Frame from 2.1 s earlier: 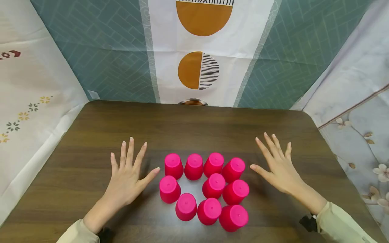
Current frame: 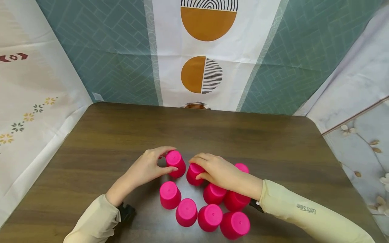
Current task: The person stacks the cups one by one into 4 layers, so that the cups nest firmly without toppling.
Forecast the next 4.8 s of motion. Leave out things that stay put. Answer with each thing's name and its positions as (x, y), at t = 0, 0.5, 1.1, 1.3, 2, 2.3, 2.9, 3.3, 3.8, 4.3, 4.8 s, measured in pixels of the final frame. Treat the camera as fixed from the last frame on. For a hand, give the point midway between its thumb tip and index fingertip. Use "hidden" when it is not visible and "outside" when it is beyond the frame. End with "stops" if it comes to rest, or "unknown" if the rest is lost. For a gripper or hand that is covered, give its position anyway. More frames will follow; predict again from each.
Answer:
pink plastic cup: (176, 164) (180, 147) (181, 145) stops
pink plastic cup: (195, 174) (195, 174) (195, 174) (195, 174) (193, 173) (194, 163) (203, 140) (197, 142) (195, 146) (194, 146) (200, 151)
left hand: (174, 160) (178, 143) (180, 140) (179, 141) (169, 176) (170, 187) (169, 191) (169, 193) stops
right hand: (191, 171) (191, 171) (191, 171) (190, 171) (190, 171) (195, 158) (206, 135) (201, 138) (197, 142) (196, 143) (198, 140)

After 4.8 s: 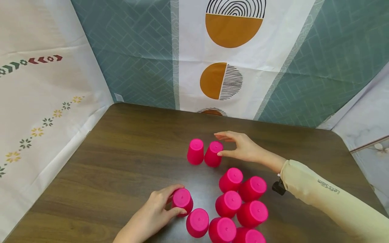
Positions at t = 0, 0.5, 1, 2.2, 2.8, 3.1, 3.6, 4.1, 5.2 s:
pink plastic cup: (182, 201) (185, 199) (186, 168) (242, 145) (236, 151) (236, 153) stops
pink plastic cup: (230, 180) (230, 180) (230, 180) (230, 180) (230, 180) (230, 180) (230, 180) (231, 180) (271, 155)
left hand: (186, 201) (186, 196) (185, 166) (244, 139) (240, 146) (239, 150) (237, 153) (237, 152) (246, 179)
right hand: (215, 146) (226, 161) (231, 174) (229, 179) (230, 179) (230, 180) (230, 179) (231, 179) (278, 152)

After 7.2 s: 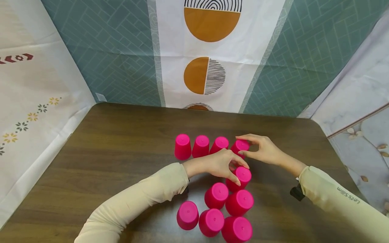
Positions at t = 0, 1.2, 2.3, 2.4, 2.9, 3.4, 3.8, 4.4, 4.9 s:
pink plastic cup: (239, 179) (231, 164) (178, 131) (179, 130) (186, 131) (192, 132) stops
left hand: (243, 176) (230, 161) (175, 126) (176, 124) (185, 124) (193, 124) stops
right hand: (237, 147) (252, 162) (237, 200) (236, 202) (237, 204) stops

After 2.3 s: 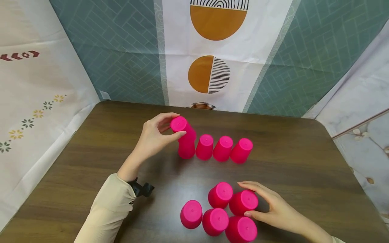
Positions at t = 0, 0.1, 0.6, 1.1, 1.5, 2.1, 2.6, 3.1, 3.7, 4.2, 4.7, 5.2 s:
pink plastic cup: (183, 130) (185, 128) (191, 130) (196, 131) stops
pink plastic cup: (244, 202) (244, 202) (244, 202) (244, 202) (244, 202) (244, 202) (244, 202) (246, 204) (253, 192) (268, 163) (254, 135) (237, 124)
left hand: (180, 125) (181, 123) (190, 123) (198, 123) (203, 125) (201, 122) (201, 124) (193, 125) (194, 192) (196, 211) (198, 214) (196, 215)

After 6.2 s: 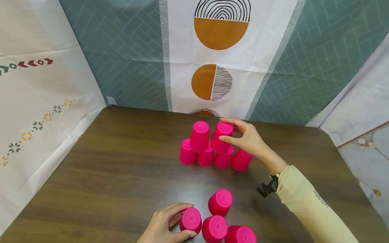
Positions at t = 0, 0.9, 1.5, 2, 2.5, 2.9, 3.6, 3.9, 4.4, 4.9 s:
pink plastic cup: (190, 221) (190, 221) (190, 221) (192, 222) (187, 206) (198, 192) (232, 155) (247, 148) (256, 140) (250, 137)
left hand: (193, 220) (193, 220) (193, 221) (194, 219) (186, 206) (196, 189) (233, 153) (250, 145) (263, 135) (257, 133)
right hand: (219, 129) (221, 128) (230, 131) (241, 152) (252, 198) (252, 229) (247, 242) stops

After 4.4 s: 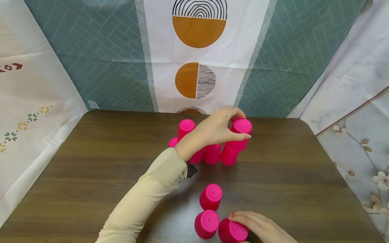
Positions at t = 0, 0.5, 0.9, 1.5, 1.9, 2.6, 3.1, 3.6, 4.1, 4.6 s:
pink plastic cup: (239, 134) (234, 132) (232, 134) (230, 136) (229, 136) stops
pink plastic cup: (233, 231) (233, 231) (233, 231) (233, 231) (233, 231) (233, 231) (234, 227) (249, 220) (254, 197) (252, 156)
left hand: (245, 129) (240, 128) (237, 130) (234, 131) (233, 131) (234, 130) (231, 147) (206, 185) (216, 195) (216, 198)
right hand: (232, 234) (233, 234) (233, 233) (232, 233) (232, 233) (230, 231) (236, 230) (251, 216) (258, 187) (256, 148)

